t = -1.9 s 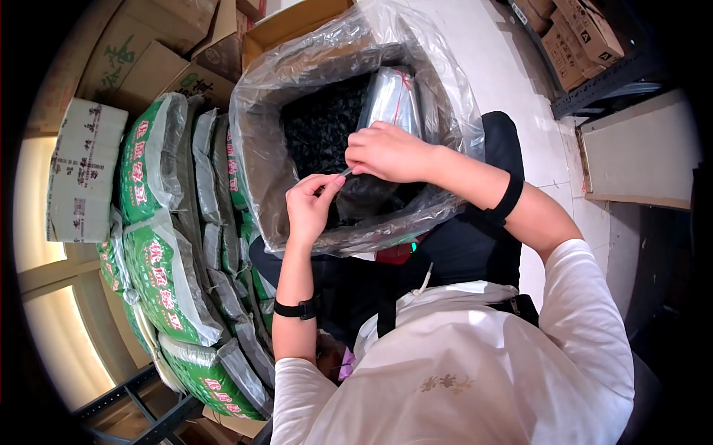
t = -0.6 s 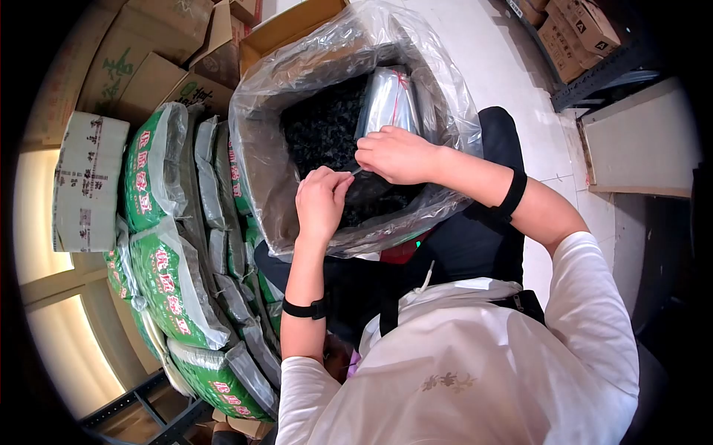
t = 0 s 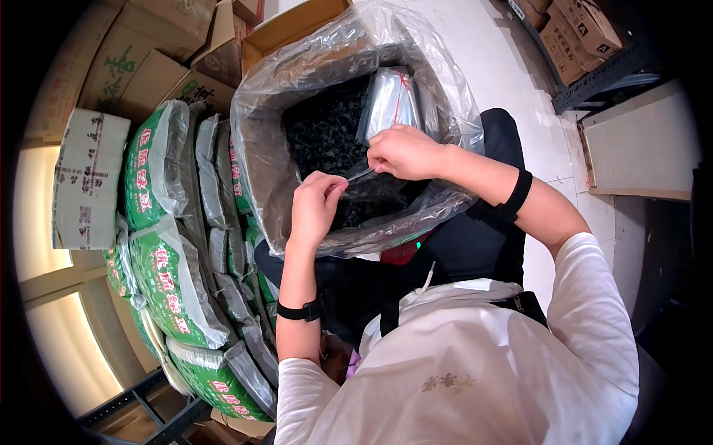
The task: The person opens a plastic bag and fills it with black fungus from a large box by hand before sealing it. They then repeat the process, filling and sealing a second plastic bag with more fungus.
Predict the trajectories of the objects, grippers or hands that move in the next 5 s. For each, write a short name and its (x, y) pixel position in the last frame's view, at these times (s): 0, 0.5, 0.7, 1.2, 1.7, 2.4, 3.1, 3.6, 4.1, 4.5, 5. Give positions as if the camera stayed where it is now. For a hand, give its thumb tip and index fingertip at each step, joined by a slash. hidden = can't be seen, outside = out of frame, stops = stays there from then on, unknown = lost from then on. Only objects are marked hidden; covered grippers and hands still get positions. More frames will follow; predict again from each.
clear plastic bag of black fungus: (368, 194) (371, 197) (373, 196) (374, 196) (374, 194) (375, 191) (371, 186) (377, 189) (374, 188) (366, 187) (352, 186)
left hand: (345, 184)/(342, 177) (351, 181)/(348, 180) (351, 179)/(348, 179) (352, 179)/(350, 176) (353, 178)/(352, 176) (355, 175)/(353, 175) (348, 175)/(346, 175) (364, 171)/(361, 171) (363, 172)/(360, 171) (349, 179)/(343, 175) (328, 185)/(326, 185)
right hand: (378, 167)/(379, 164) (377, 173)/(369, 172) (371, 170)/(366, 169) (377, 171)/(373, 170) (378, 166)/(380, 165) (381, 166)/(385, 162) (386, 160)/(390, 154) (390, 169)/(392, 160) (388, 167)/(389, 159) (392, 163)/(394, 153) (376, 147)/(359, 123)

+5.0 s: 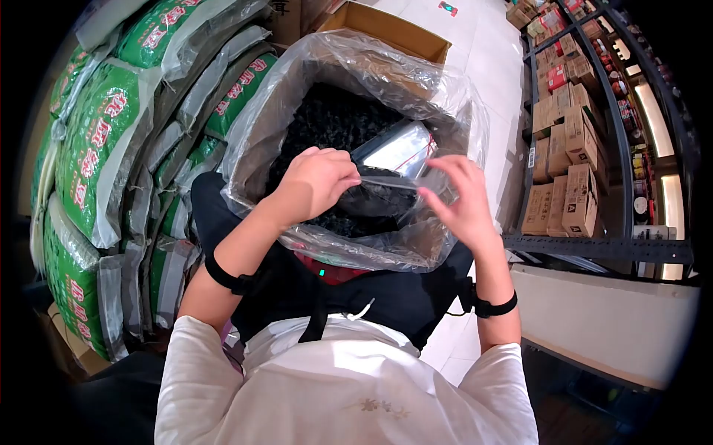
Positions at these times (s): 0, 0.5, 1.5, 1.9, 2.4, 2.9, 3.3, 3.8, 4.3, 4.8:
clear plastic bag of black fungus: (373, 197) (368, 211) (366, 206) (366, 211) (368, 208) (369, 203) (373, 197) (379, 204) (401, 161) (429, 15)
left hand: (355, 180)/(351, 178) (366, 196)/(362, 192) (344, 182)/(344, 176) (359, 196)/(355, 190) (354, 186)/(354, 179) (355, 187)/(360, 177) (352, 176)/(355, 175) (364, 184)/(366, 181) (302, 147)/(293, 121) (294, 172)/(286, 161)
right hand: (424, 187)/(431, 161) (380, 197)/(382, 193) (412, 198)/(414, 192) (389, 198)/(388, 191) (413, 197)/(413, 193) (421, 197)/(421, 195) (423, 196)/(423, 191) (413, 203)/(416, 174) (454, 154)/(444, 150) (444, 138)/(436, 137)

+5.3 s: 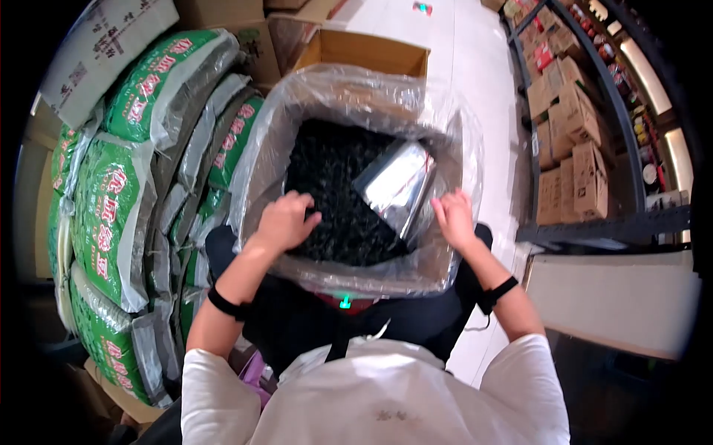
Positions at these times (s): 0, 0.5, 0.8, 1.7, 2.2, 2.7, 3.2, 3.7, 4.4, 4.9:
empty clear zip bag: hidden hidden hidden (405, 185) (416, 140) (363, 151) (369, 189) (366, 197) (356, 192) (360, 189)
left hand: (317, 215)/(309, 205) (389, 136)/(371, 125) (423, 211)/(421, 203) (436, 172)/(435, 178) (387, 82)/(401, 85) (322, 115)/(328, 124) (377, 166)/(354, 174) (369, 154)/(367, 177) (360, 160)/(357, 176) (354, 165)/(343, 176)
right hand: (432, 200)/(440, 210) (430, 200)/(434, 201) (453, 195)/(459, 176) (448, 194)/(456, 174) (446, 192)/(456, 175) (443, 193)/(452, 181) (373, 187)/(378, 195) (355, 182)/(363, 187) (363, 147)/(361, 163) (361, 163)/(369, 171)

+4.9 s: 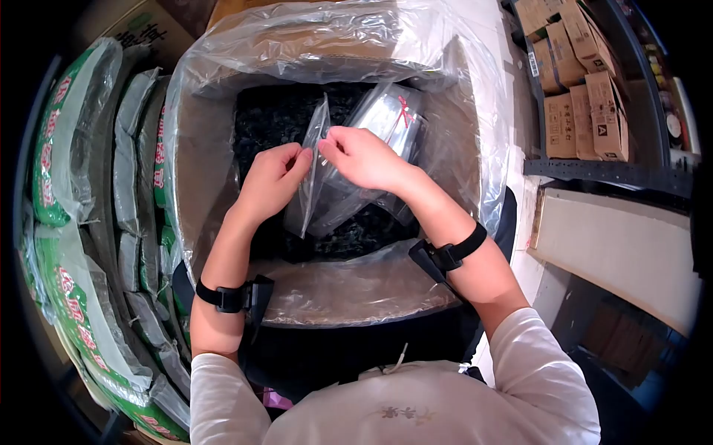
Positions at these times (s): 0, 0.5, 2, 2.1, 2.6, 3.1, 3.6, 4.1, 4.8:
empty clear zip bag: (329, 184) (334, 195) (333, 208) (331, 196) (319, 181) (323, 192) (322, 200) (320, 194) (324, 206)
left hand: (310, 151)/(299, 169) (314, 174)/(303, 177) (313, 189)/(302, 190) (309, 177)/(302, 179) (305, 147)/(294, 162) (308, 166)/(290, 175) (308, 172)/(293, 188) (310, 176)/(304, 186) (308, 200)/(307, 206)
right hand: (321, 144)/(336, 150) (315, 159)/(327, 164) (323, 185)/(339, 176) (318, 168)/(337, 169) (315, 153)/(327, 169) (319, 159)/(332, 173) (323, 171)/(344, 182) (317, 174)/(321, 182) (329, 199)/(343, 194)

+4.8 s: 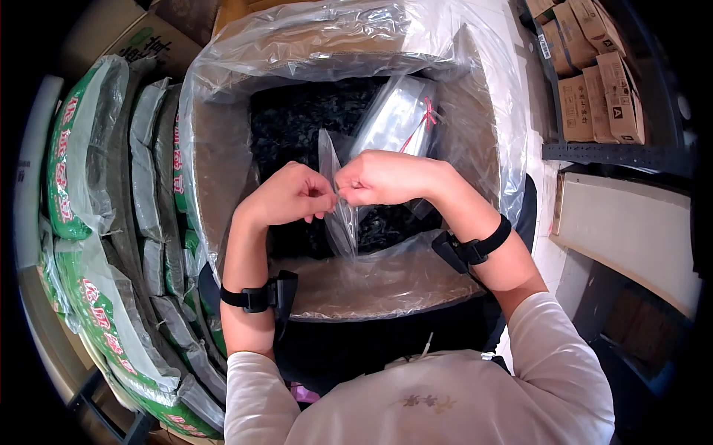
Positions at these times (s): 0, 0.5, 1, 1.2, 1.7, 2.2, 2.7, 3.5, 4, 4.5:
empty clear zip bag: (345, 202) (337, 222) (340, 213) (342, 183) (332, 184) (331, 191) (337, 204) (339, 168) (336, 176) (332, 187)
left hand: (329, 197)/(328, 203) (322, 209)/(327, 219) (323, 190)/(330, 208) (326, 144)/(333, 164) (333, 155)/(328, 170) (329, 175)/(316, 178) (335, 201)/(319, 198) (334, 147)/(341, 164) (332, 158)/(324, 171) (324, 184)/(310, 191)
right hand: (350, 196)/(364, 190) (337, 205)/(331, 212) (343, 167)/(337, 186) (329, 127)/(335, 159) (334, 169)/(330, 173) (336, 177)/(345, 175) (347, 191)/(352, 188) (331, 147)/(338, 154) (337, 150)/(346, 160) (334, 169)/(349, 177)

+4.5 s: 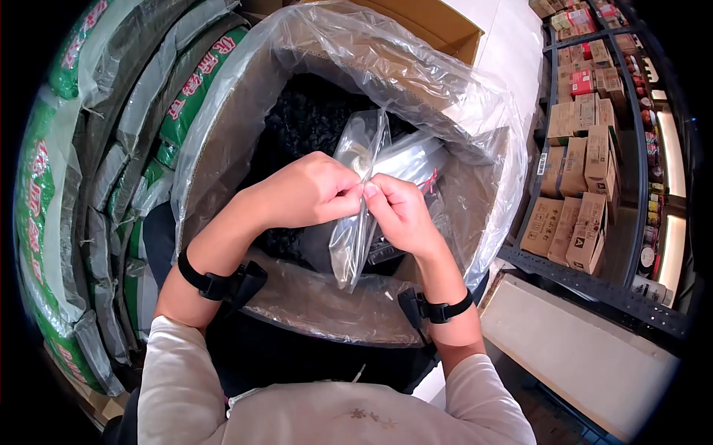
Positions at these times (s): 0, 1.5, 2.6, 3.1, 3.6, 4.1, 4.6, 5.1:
empty clear zip bag: (356, 202) (347, 197) (349, 188) (378, 213) (388, 242) (377, 279) (510, 186) hidden
left hand: (358, 197)/(336, 196) (349, 202)/(335, 196) (340, 175)/(328, 167) (325, 178)/(355, 176) (274, 249)/(295, 213) (326, 287)/(325, 271) (362, 312)/(380, 282) unknown
right hand: (365, 187)/(371, 201) (354, 197)/(352, 202) (362, 176)/(367, 188) (397, 195)/(412, 201) (452, 253)/(464, 234) (406, 296)/(395, 276) (447, 287)/(482, 241) outside

